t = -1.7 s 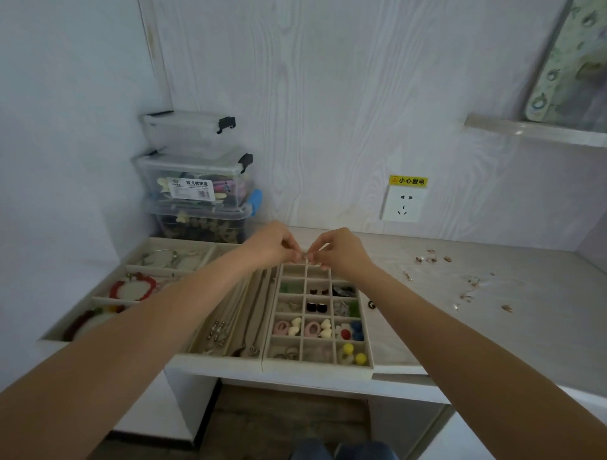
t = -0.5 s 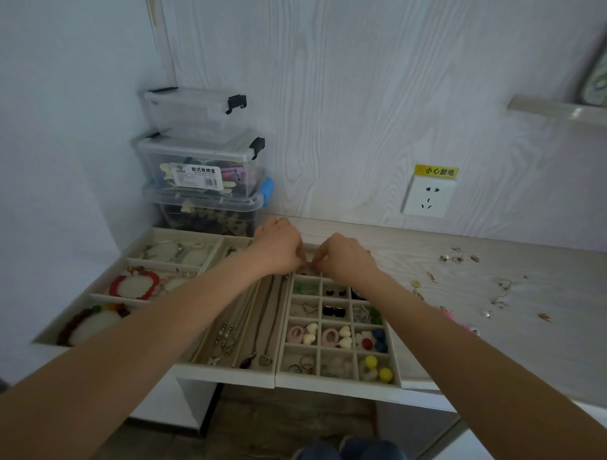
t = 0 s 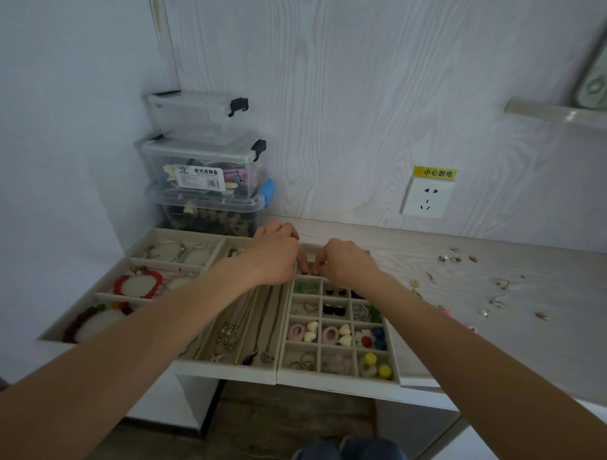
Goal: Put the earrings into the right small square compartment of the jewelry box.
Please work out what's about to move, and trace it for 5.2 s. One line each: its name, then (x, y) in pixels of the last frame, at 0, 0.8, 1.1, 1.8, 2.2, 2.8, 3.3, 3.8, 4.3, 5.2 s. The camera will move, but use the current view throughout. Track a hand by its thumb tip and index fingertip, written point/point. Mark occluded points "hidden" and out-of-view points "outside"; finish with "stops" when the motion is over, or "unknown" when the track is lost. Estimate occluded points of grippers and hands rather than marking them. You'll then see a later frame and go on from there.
small dark stud earring: (309, 267) hidden hidden (298, 274) stops
small gold pearl earring: (455, 259) (455, 259) (455, 257) (455, 254) (455, 255) (435, 239) (358, 246) (313, 246) (312, 258) hidden
left hand: (289, 261)/(314, 261) (292, 260)/(325, 257) (367, 246)/(398, 232) (455, 253)/(459, 251) (460, 251)/(455, 248) (440, 240)/(433, 238) (363, 241)/(365, 236) (309, 245)/(304, 245) (309, 257)/(303, 255) (310, 258)/(303, 254)
right hand: (316, 264)/(316, 266) (350, 258)/(340, 261) (435, 260)/(422, 252) (462, 255)/(460, 259) (461, 249)/(459, 251) (440, 236)/(435, 240) (365, 246)/(361, 245) (315, 244)/(317, 246) (315, 253)/(315, 256) (319, 255)/(322, 253)

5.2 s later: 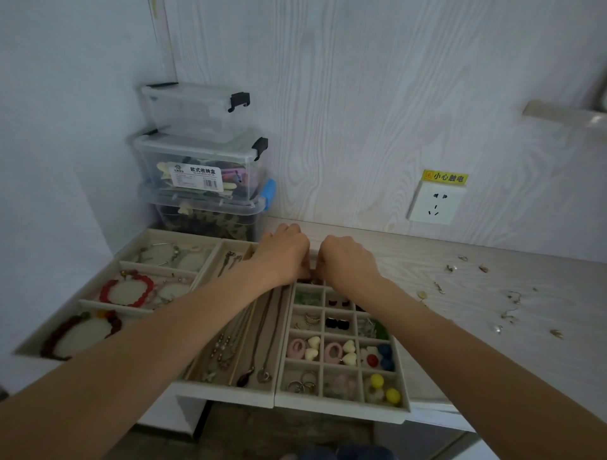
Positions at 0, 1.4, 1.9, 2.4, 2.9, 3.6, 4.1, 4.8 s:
small pearl stud earring: (451, 268) (451, 268) (451, 268) (451, 268) (451, 268) (452, 268) (386, 256) (348, 273)
left hand: (312, 265)/(305, 261) (306, 261)/(301, 254) (308, 263)/(303, 258) (356, 254)/(350, 247) (446, 266)/(441, 250) (450, 269)/(452, 264) (376, 263)/(381, 251) (343, 272)/(346, 267)
right hand: (322, 263)/(325, 260) (332, 264)/(315, 263) (325, 267)/(315, 266) (384, 258)/(379, 252) (467, 271)/(458, 251) (455, 267)/(458, 264) (383, 265)/(388, 255) (342, 285)/(347, 271)

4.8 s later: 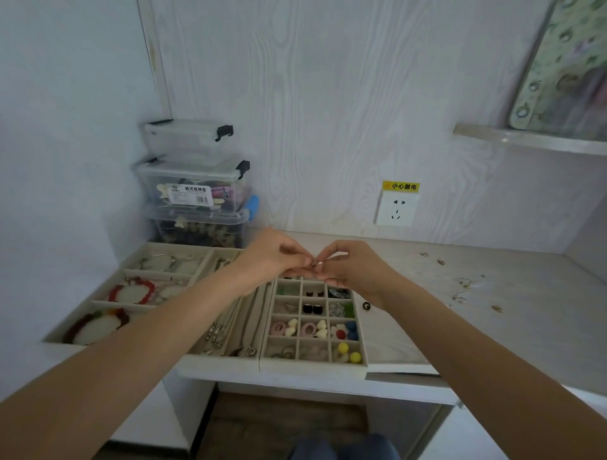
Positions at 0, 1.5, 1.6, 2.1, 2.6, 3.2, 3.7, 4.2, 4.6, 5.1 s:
small pearl stud earring: (317, 265) (313, 273) (314, 268) (319, 271) (316, 274) (307, 278) (306, 276) hidden hidden hidden
left hand: (312, 263)/(315, 259) (313, 266)/(313, 262) (313, 267)/(313, 260) (313, 264)/(314, 266) (313, 265)/(314, 261) (286, 259)/(305, 254) (286, 263)/(307, 256) (283, 264)/(305, 256) (283, 262)/(302, 255) (283, 265)/(309, 261)
right hand: (312, 273)/(316, 262) (316, 271)/(320, 270) (313, 273)/(318, 270) (327, 269)/(322, 274) (325, 269)/(318, 273) (310, 272)/(310, 271) (311, 271)/(308, 270) (312, 272)/(306, 277) (309, 272)/(307, 271) (309, 272)/(307, 272)

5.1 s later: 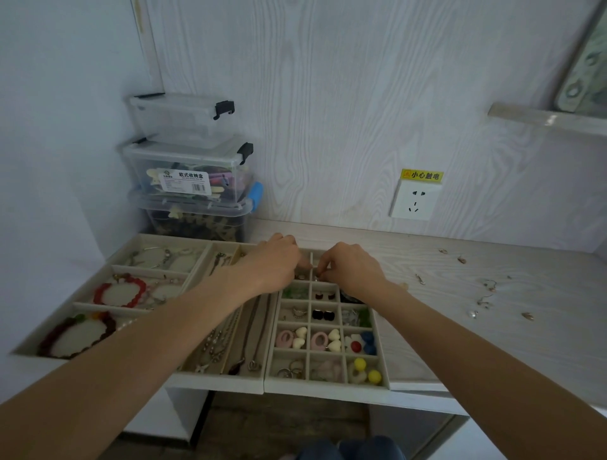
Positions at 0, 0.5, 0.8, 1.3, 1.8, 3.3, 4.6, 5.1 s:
shiny silver stud earring: (473, 314) (473, 314) (473, 314) (475, 311) (476, 294) (320, 276) stops
left hand: (290, 263)/(319, 258) (355, 267)/(367, 256) (438, 287)/(443, 282) (474, 316)/(471, 308) (475, 291)/(469, 286) (287, 257)/(300, 243) (295, 262)/(307, 250) (296, 262)/(308, 250)
right hand: (319, 270)/(316, 270) (384, 264)/(383, 267) (487, 296)/(472, 288) (486, 307)/(474, 307) (473, 291)/(477, 289) (325, 270)/(322, 272) (331, 259)/(330, 259) (328, 268)/(330, 265)

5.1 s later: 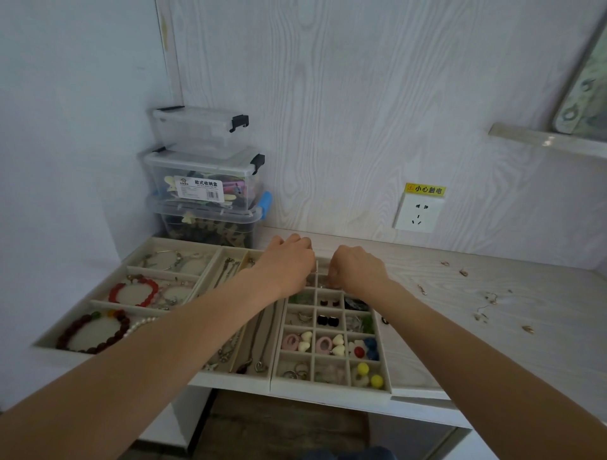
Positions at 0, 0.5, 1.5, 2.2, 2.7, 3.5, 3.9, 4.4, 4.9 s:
small slim metal earring: (421, 289) (421, 289) (421, 289) (418, 289) (378, 269) (333, 291) (326, 300) stops
left hand: (302, 269)/(313, 257) (303, 272)/(318, 264) (405, 272)/(409, 270) (421, 284)/(402, 272) (379, 270)/(377, 266) (308, 277)/(315, 275) (290, 280)/(317, 272) (285, 278)/(319, 270) (287, 284)/(323, 278)
right hand: (333, 275)/(335, 272) (336, 274)/(334, 271) (440, 288)/(432, 274) (426, 287)/(422, 291) (378, 269)/(375, 266) (328, 287)/(331, 290) (327, 295)/(340, 294) (327, 296)/(336, 292) (334, 293)/(325, 302)

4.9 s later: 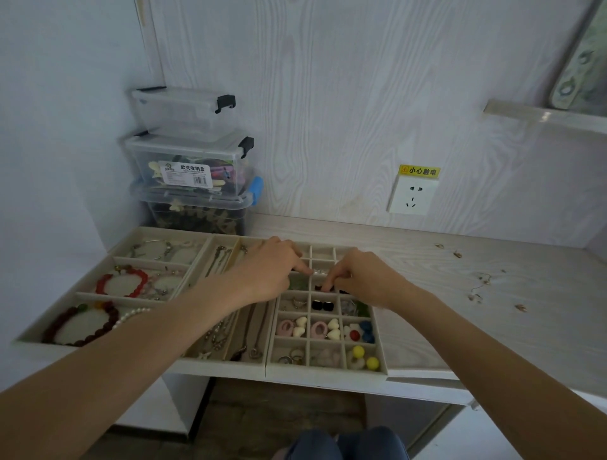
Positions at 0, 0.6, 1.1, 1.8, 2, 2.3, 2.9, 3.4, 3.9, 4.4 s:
left hand: (280, 270)/(317, 263) (282, 268)/(317, 261) (280, 267)/(317, 261) (281, 271)/(318, 266) (281, 271)/(318, 265) (281, 271)/(318, 264) (283, 273)/(320, 266) (329, 261)/(359, 249) (428, 240)/(431, 235) (436, 249)/(433, 244)
right hand: (328, 278)/(319, 287) (326, 278)/(318, 281) (320, 285)/(320, 281) (322, 281)/(323, 285) (322, 280)/(322, 281) (328, 277)/(320, 280) (330, 281)/(317, 283) (385, 263)/(373, 261) (458, 247)/(453, 235) (441, 243)/(448, 245)

